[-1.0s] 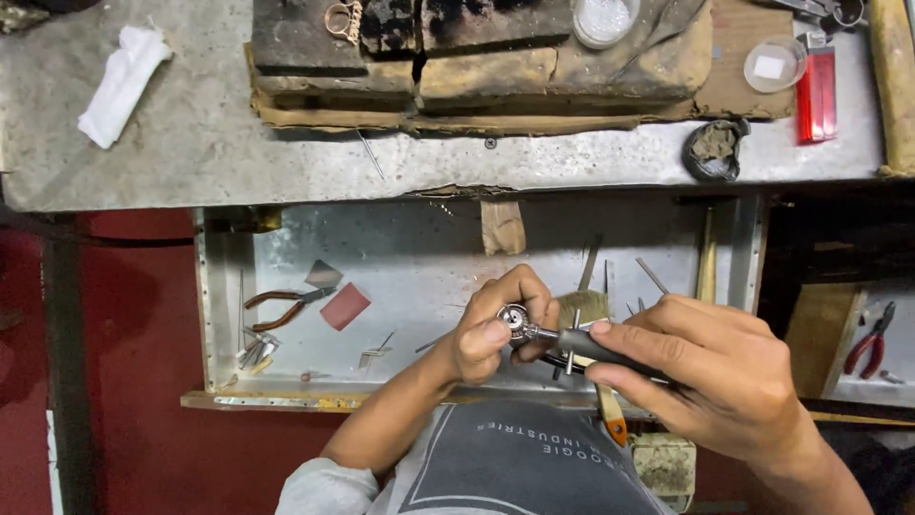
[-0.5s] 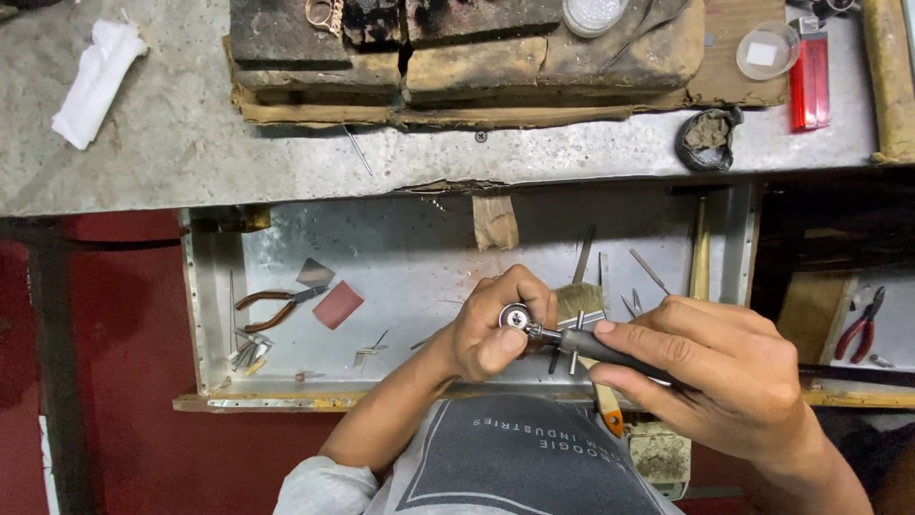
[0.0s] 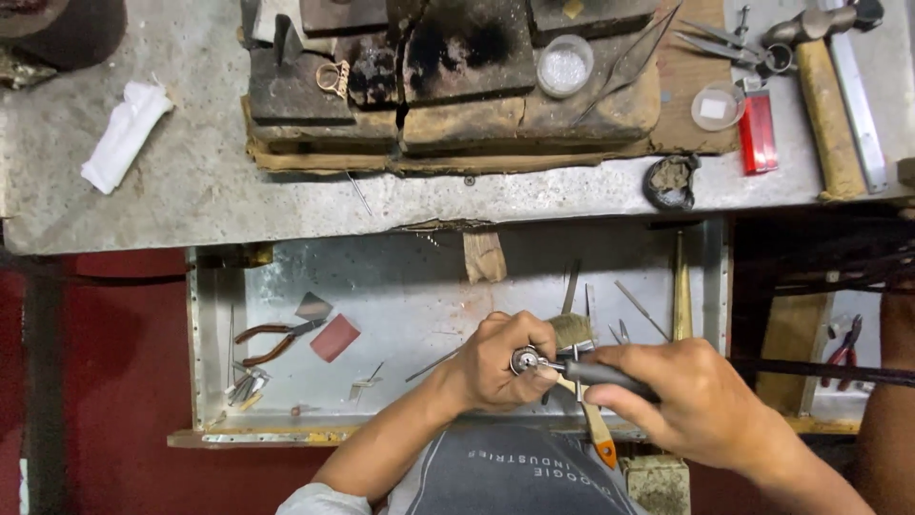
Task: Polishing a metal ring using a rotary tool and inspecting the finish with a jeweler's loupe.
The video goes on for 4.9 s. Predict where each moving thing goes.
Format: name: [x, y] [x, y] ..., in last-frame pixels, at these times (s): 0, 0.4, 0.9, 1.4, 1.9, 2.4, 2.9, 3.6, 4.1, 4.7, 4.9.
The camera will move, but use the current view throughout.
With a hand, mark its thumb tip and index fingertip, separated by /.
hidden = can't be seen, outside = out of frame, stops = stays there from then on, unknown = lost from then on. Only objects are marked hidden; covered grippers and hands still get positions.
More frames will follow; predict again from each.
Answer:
rotary tool handpiece: [525, 360] [532, 347] [525, 357] [529, 365] [519, 379] [485, 392] [561, 345] [595, 358] [598, 367] [578, 349] [547, 334]
black-handled chuck key: [603, 376] [596, 357] [580, 358] [613, 360] [606, 375] [577, 398] hidden hidden hidden [616, 358] [626, 344]
thin metal rotary bit: hidden hidden hidden hidden [447, 62] [452, 83] stops
thin metal rotary bit: [359, 195] [359, 195] [359, 195] [359, 195] [359, 195] [326, 249] hidden hidden hidden hidden hidden
left hand: [555, 374]/[548, 355] [563, 349]/[557, 348] [554, 356]/[549, 353] [554, 366]/[555, 355] [542, 378]/[542, 372] [511, 391]/[517, 390] [592, 350]/[592, 336] [632, 363]/[612, 353] [633, 377]/[611, 363] [610, 368]/[609, 343] [581, 335]/[571, 341]
right hand: [593, 399]/[593, 358] [598, 374]/[601, 335] [581, 383]/[576, 335] [558, 293]/[548, 295] [414, 155]/[405, 131] [359, 257]/[372, 268] [607, 361]/[626, 360] [646, 367]/[661, 348] [640, 375]/[656, 361] [602, 375]/[616, 313] [642, 382]/[656, 328]

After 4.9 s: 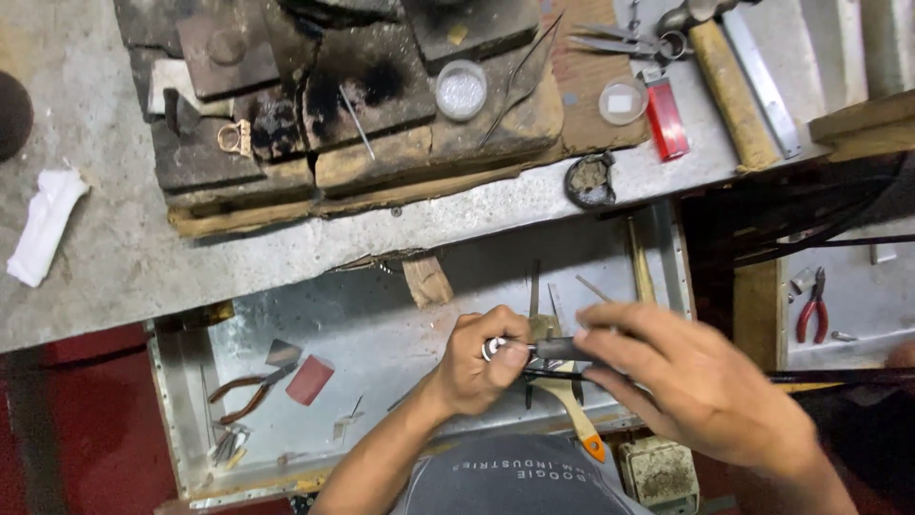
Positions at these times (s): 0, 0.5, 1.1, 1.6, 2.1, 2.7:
rotary tool handpiece: [496, 349] [497, 359] [532, 383] [555, 324] [614, 311] [616, 332]
black-handled chuck key: [566, 349] [566, 368] [596, 380] [698, 125] [706, 127] [706, 127]
left hand: [526, 346]/[524, 351] [524, 363]/[526, 359] [558, 399]/[550, 369] [579, 333]/[578, 315] [648, 279]/[639, 268] [650, 298]/[634, 290]
right hand: [587, 384]/[585, 332] [579, 403]/[581, 350] [594, 392]/[606, 368] [668, 184]/[680, 168] outside outside

